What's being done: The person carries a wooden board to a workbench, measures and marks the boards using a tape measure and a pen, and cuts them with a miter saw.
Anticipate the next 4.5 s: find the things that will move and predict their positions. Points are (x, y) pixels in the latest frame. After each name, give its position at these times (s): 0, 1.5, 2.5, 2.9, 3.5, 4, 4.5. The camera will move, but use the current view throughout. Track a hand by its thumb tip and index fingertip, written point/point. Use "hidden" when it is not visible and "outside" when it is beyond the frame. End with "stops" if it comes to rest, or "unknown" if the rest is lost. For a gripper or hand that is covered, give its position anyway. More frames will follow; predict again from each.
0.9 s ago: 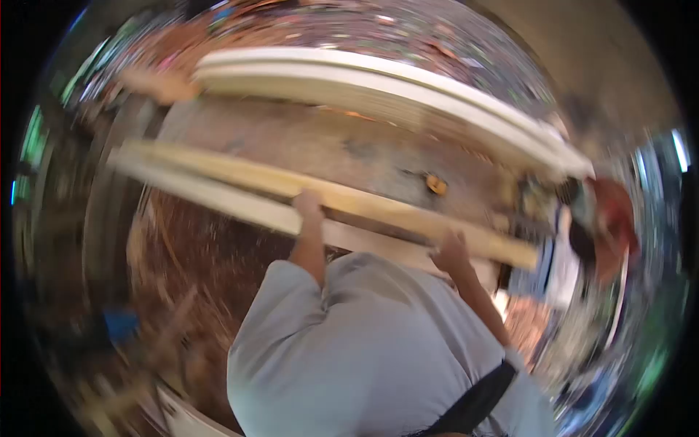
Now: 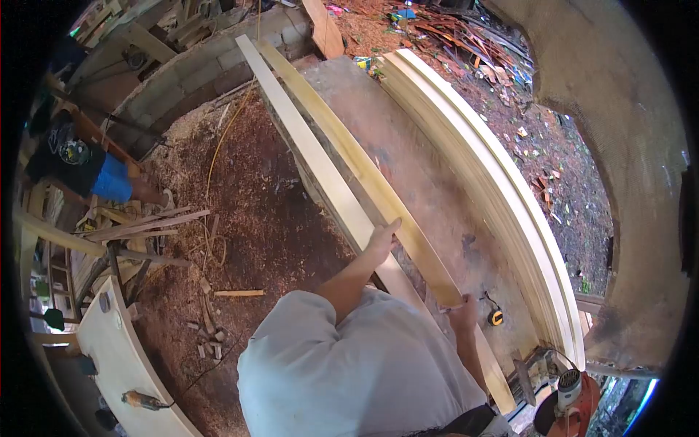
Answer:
long yellowish wooden board: (374, 184) (407, 287) (438, 300) (465, 313) (474, 315) stops
pen: hidden (444, 313) (470, 330) (484, 368) (493, 369) (498, 365) (507, 369)
left hand: (398, 222)/(402, 225) (375, 223)/(386, 218) (420, 229)/(411, 234) (434, 246)/(434, 247) (449, 252)/(449, 256) (447, 244)/(446, 247) (441, 250)/(436, 254)
right hand: (445, 304)/(460, 297) (424, 326)/(428, 321) (463, 331)/(467, 326) (481, 363)/(493, 363) (492, 366)/(503, 366) (489, 358)/(501, 359) (495, 367)/(501, 364)

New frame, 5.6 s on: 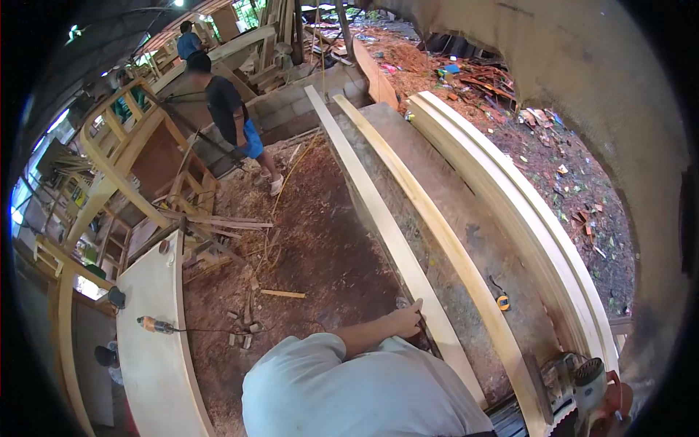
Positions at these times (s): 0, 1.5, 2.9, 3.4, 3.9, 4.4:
long yellowish wooden board: (437, 224) (480, 295) (470, 284) (448, 297) (450, 302) (447, 289)
red miter saw: (598, 404) (591, 420) (561, 427) (592, 412) stops
left hand: (415, 330)/(420, 321) (507, 381)/(515, 362) (511, 380)/(514, 364) (477, 392)/(490, 369) (478, 392)/(491, 373) (348, 344)/(344, 345)
right hand: (592, 370)/(587, 376) (609, 416)/(601, 420) outside unknown

